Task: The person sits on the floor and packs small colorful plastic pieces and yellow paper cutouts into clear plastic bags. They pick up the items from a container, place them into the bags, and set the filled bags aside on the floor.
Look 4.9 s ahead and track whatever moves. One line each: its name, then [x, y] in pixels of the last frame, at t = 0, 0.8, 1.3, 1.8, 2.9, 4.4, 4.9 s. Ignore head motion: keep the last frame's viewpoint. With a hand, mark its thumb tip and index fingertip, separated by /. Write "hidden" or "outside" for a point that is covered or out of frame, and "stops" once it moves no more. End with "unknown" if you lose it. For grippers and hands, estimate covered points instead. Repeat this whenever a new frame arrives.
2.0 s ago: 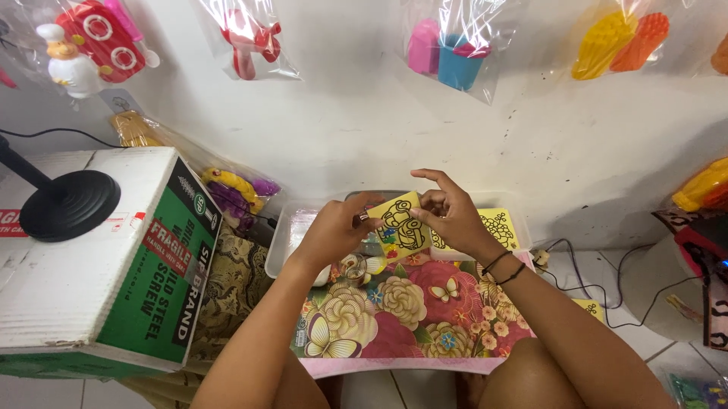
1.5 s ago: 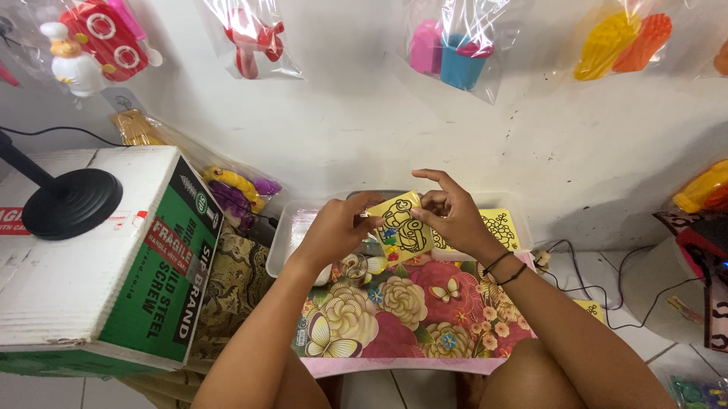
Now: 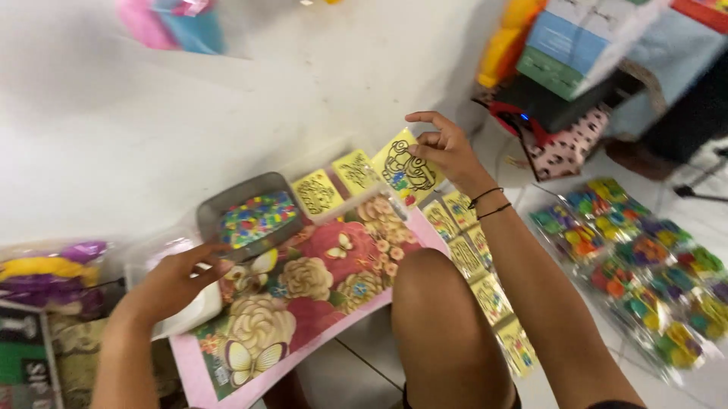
bagged yellow car card with colorful pieces: [407, 170] [519, 255] [520, 278] [531, 283] hidden hidden hidden
left hand: [219, 272]/[229, 252] [202, 286]/[207, 283] [202, 294]/[208, 284] [210, 291]/[218, 282] [217, 283]/[221, 279] [207, 292]/[201, 289] [168, 277]/[172, 269]
right hand: [412, 152]/[407, 120] [526, 246]/[526, 237] [535, 281]/[538, 280] [498, 304]/[503, 292] [491, 258]/[498, 245] [312, 290]/[320, 269] [306, 276]/[307, 255]

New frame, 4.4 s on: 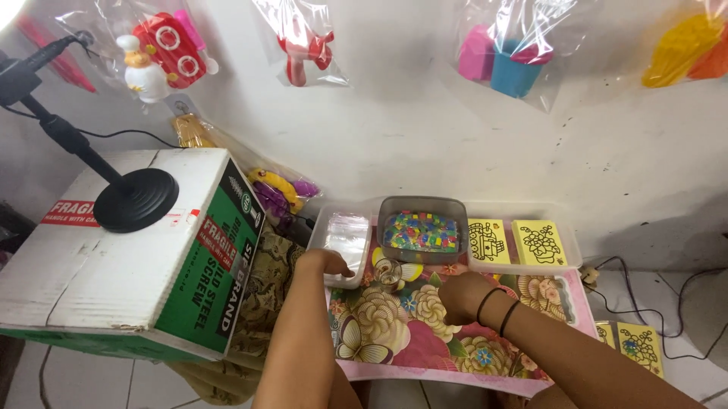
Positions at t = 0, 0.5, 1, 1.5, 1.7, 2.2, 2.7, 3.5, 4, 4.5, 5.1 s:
clear plastic bag: hidden [336, 242] [382, 231] [405, 226] [406, 229] [415, 240] [411, 226] [407, 220] [402, 234] stops
yellow flower picture card: [539, 243] [539, 243] [539, 243] [539, 243] [539, 243] [539, 243] [539, 243] [539, 243] [539, 243] [539, 243] [518, 230]
left hand: [349, 276]/[341, 270] [326, 249]/[331, 244] [351, 228]/[357, 226] [388, 236]/[395, 237] [383, 234]/[392, 240] [391, 242]/[392, 243] [410, 238]/[409, 221] [394, 235]/[388, 233] [379, 244]/[373, 241] [375, 247]/[371, 244] [371, 247]/[369, 246]
right hand: [448, 323]/[458, 307] [444, 307]/[448, 289] [418, 246]/[425, 244] [410, 233]/[409, 218] [411, 229]/[411, 218] [422, 213]/[420, 213] [422, 210]/[424, 207] [434, 203]/[432, 211] [501, 242]/[514, 227] [507, 251]/[520, 234] [501, 247]/[511, 239]

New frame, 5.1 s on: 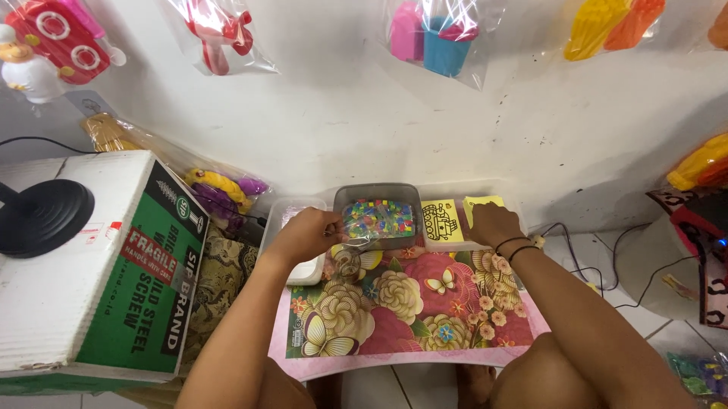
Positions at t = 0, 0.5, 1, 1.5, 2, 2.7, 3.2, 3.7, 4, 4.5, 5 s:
clear plastic bag: [366, 227] [373, 224] [391, 218] [384, 215] [375, 206] [370, 208] [374, 216] [373, 238] [380, 246] [395, 252] [395, 256]
yellow flower picture card: [486, 212] [481, 211] [468, 189] [439, 169] [426, 167] [414, 179] [431, 193] [429, 216] [421, 234] [409, 252] [402, 256]
left hand: [338, 239]/[337, 237] [348, 235]/[345, 232] [369, 231]/[366, 230] [363, 231]/[362, 228] [364, 222]/[361, 224] [357, 225]/[357, 226] [354, 233]/[354, 232] [356, 238]/[354, 238] [359, 244]/[357, 244] [364, 251]/[363, 253] [372, 249]/[380, 250]
right hand: [470, 230]/[479, 221] [484, 193]/[473, 196] [473, 190]/[475, 158] [460, 175]/[463, 167] [452, 173]/[461, 159] [442, 180]/[450, 161] [442, 186]/[448, 149] [430, 204]/[429, 175] [418, 223]/[409, 194] [402, 243]/[391, 217] [395, 247]/[403, 244]

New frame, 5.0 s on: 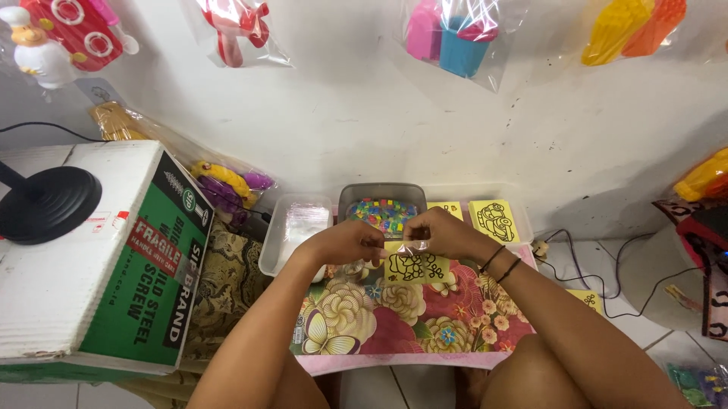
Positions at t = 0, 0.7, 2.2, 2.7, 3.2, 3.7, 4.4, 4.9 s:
clear plastic bag: [403, 261] [389, 229] [385, 229] [384, 230] [384, 229] [383, 229] [382, 238] [379, 237]
yellow flower picture card: [416, 265] [400, 220] [392, 226] [386, 233] [384, 233] [383, 232] [376, 243] [370, 246]
left hand: [380, 253]/[388, 254] [366, 228]/[371, 230] [369, 222]/[370, 228] [374, 221]/[376, 225] [375, 218]/[375, 223] [375, 218]/[375, 225] [379, 221]/[380, 225] [375, 226]/[374, 229]
right hand: [404, 252]/[411, 249] [437, 209]/[434, 200] [425, 211]/[412, 195] [428, 197]/[405, 204] [430, 193]/[407, 203] [429, 199]/[409, 207] [422, 208]/[406, 224] [411, 217]/[414, 220]

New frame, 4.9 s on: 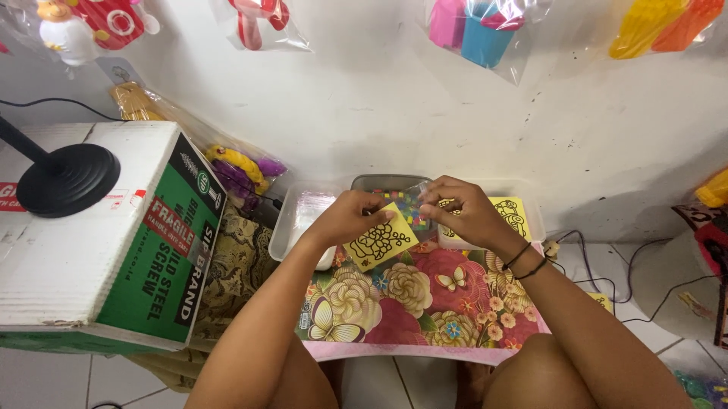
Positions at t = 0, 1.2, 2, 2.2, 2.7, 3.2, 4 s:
clear plastic bag: [389, 228] [390, 214] [372, 199] [370, 203] [370, 205] [372, 211] [378, 222]
yellow flower picture card: [380, 237] [381, 219] [362, 206] [360, 209] [359, 212] [359, 216] [367, 228]
small packet of colorful plastic pieces: hidden hidden hidden hidden [409, 215] [417, 188] [409, 206]
left hand: [386, 217]/[384, 221] [367, 234]/[369, 212] [342, 214]/[350, 200] [341, 217]/[350, 204] [341, 220]/[351, 206] [341, 224]/[352, 204] [348, 238]/[357, 222]
right hand: [423, 209]/[426, 213] [449, 168]/[438, 188] [404, 243]/[413, 233] [412, 245]/[416, 236] [410, 245]/[415, 237] [437, 200]/[425, 180] [434, 205]/[420, 195]

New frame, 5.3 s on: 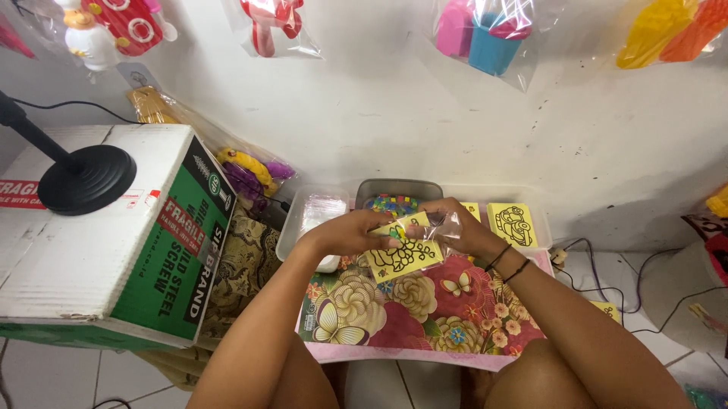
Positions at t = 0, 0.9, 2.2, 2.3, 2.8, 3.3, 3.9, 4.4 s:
clear plastic bag: [411, 244] [407, 245] [385, 198] [373, 185] [386, 200] [387, 204] [387, 205] [382, 196]
yellow flower picture card: [403, 248] [400, 248] [377, 201] [368, 190] [377, 202] [380, 206] [379, 207] [374, 201]
small packet of colorful plastic pieces: [397, 232] [391, 232] [357, 194] [348, 185] [360, 195] [363, 198] [364, 200] [356, 194]
left hand: [391, 244]/[396, 237] [385, 250]/[390, 237] [367, 206]/[365, 196] [357, 195]/[354, 186] [361, 206]/[363, 194] [363, 209]/[365, 197] [363, 211]/[366, 195] [357, 206]/[360, 193]
right hand: [409, 232]/[422, 231] [408, 231]/[409, 227] [425, 193]/[413, 219] [430, 191]/[414, 220] [383, 270]/[372, 252] [383, 265]/[377, 261] [380, 259]/[378, 260] [407, 229]/[403, 229]

